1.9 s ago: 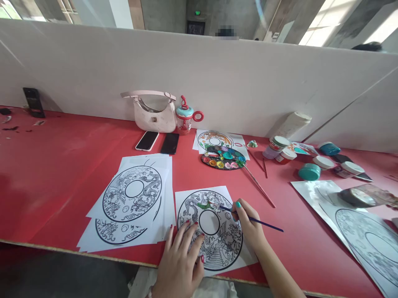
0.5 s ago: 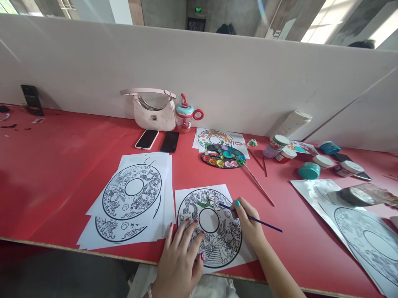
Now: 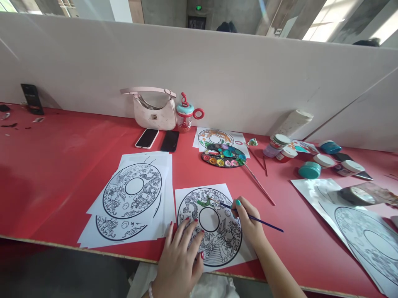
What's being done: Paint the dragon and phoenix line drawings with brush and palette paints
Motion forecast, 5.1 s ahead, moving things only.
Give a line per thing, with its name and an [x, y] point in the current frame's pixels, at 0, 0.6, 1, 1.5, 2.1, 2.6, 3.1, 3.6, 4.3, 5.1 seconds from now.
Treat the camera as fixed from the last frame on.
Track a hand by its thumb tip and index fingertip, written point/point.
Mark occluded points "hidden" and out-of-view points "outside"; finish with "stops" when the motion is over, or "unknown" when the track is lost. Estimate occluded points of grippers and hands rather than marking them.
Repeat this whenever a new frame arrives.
blue paintbrush: [251, 217] [253, 218] [255, 219] [248, 219] [245, 219] [249, 219] [247, 220] [244, 218] [248, 221] [242, 217]
uncolored dragon and phoenix drawing sheet: [133, 189] [133, 189] [133, 189] [133, 189] [133, 189] [133, 189] [133, 189] [133, 189] [133, 194] [144, 217]
left hand: [199, 249]/[204, 234] [199, 250]/[204, 233] [199, 250]/[205, 232] [200, 250]/[205, 233] [199, 249]/[205, 232] [199, 249]/[205, 232] [198, 249]/[205, 233] [199, 248]/[205, 231] [146, 217]/[144, 199] [184, 190]/[187, 178]
right hand: [237, 201]/[236, 214] [238, 201]/[238, 216] [239, 202]/[239, 216] [233, 203]/[233, 215] [230, 204]/[232, 216] [234, 203]/[234, 215] [231, 203]/[232, 215] [230, 204]/[231, 216] [234, 205]/[231, 213] [233, 203]/[226, 207]

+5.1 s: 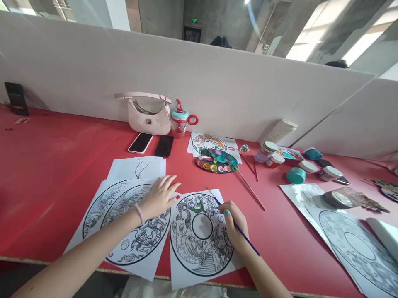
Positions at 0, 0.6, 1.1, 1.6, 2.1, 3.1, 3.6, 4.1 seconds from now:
blue paintbrush: [234, 223] [237, 200] [245, 179] [247, 181] [237, 184] stops
line drawing sheet with green paint: [202, 232] [205, 214] [208, 205] [208, 204] [207, 209] [207, 209] [207, 209] hidden
uncolored dragon and phoenix drawing sheet: [134, 225] [124, 225] stops
left hand: [177, 196]/[181, 183] [190, 204]/[194, 190] [189, 212]/[191, 180] [189, 212]/[191, 180] [187, 215]/[192, 183] unknown
right hand: [226, 209]/[219, 213] [233, 194]/[236, 189] [240, 173]/[241, 175] [239, 174]/[240, 175] [229, 174]/[228, 185] stops

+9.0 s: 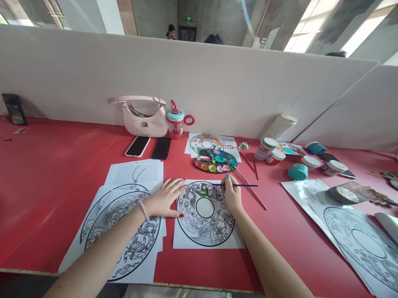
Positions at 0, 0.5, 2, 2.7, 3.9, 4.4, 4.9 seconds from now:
blue paintbrush: [234, 185] [235, 185] [237, 185] [238, 185] [240, 184] [242, 184] [250, 181]
right hand: [227, 174]/[226, 186] [229, 174]/[227, 186] [230, 174]/[227, 186] [232, 174]/[229, 187] [233, 174]/[230, 187] [235, 174]/[232, 186] [245, 170]/[243, 176]

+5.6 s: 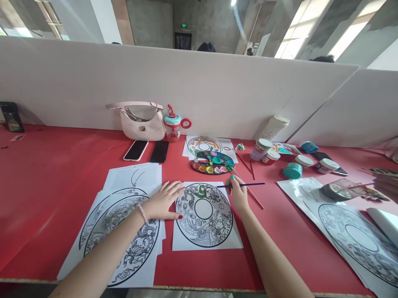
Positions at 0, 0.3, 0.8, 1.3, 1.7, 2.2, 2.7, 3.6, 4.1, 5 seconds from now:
right hand: [231, 175]/[230, 187] [225, 177]/[226, 188] [227, 176]/[228, 188] [228, 176]/[228, 187] [229, 176]/[229, 187] [230, 175]/[230, 188] [230, 176]/[231, 187] [229, 176]/[230, 188] [229, 176]/[231, 188] [238, 172]/[238, 175]

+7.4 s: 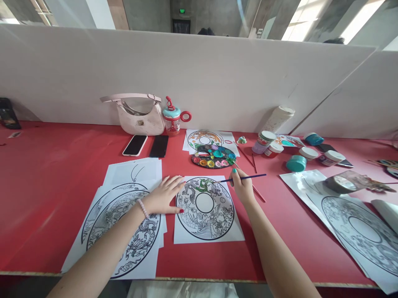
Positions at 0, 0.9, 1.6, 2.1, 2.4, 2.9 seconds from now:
blue paintbrush: [243, 178] [249, 174] [248, 173] [238, 179] [227, 183] [237, 197]
line drawing sheet with green paint: [205, 207] [204, 207] [205, 207] [207, 206] [207, 210] [209, 214]
left hand: [185, 212]/[187, 183] [185, 212]/[187, 184] [185, 214]/[187, 184] [184, 205]/[187, 184] [183, 203]/[186, 185] [183, 213]/[185, 191]
right hand: [232, 169]/[233, 182] [241, 165]/[240, 168] [240, 166]/[239, 167] [227, 171]/[225, 177] [215, 177]/[215, 186] [224, 185]/[223, 190]

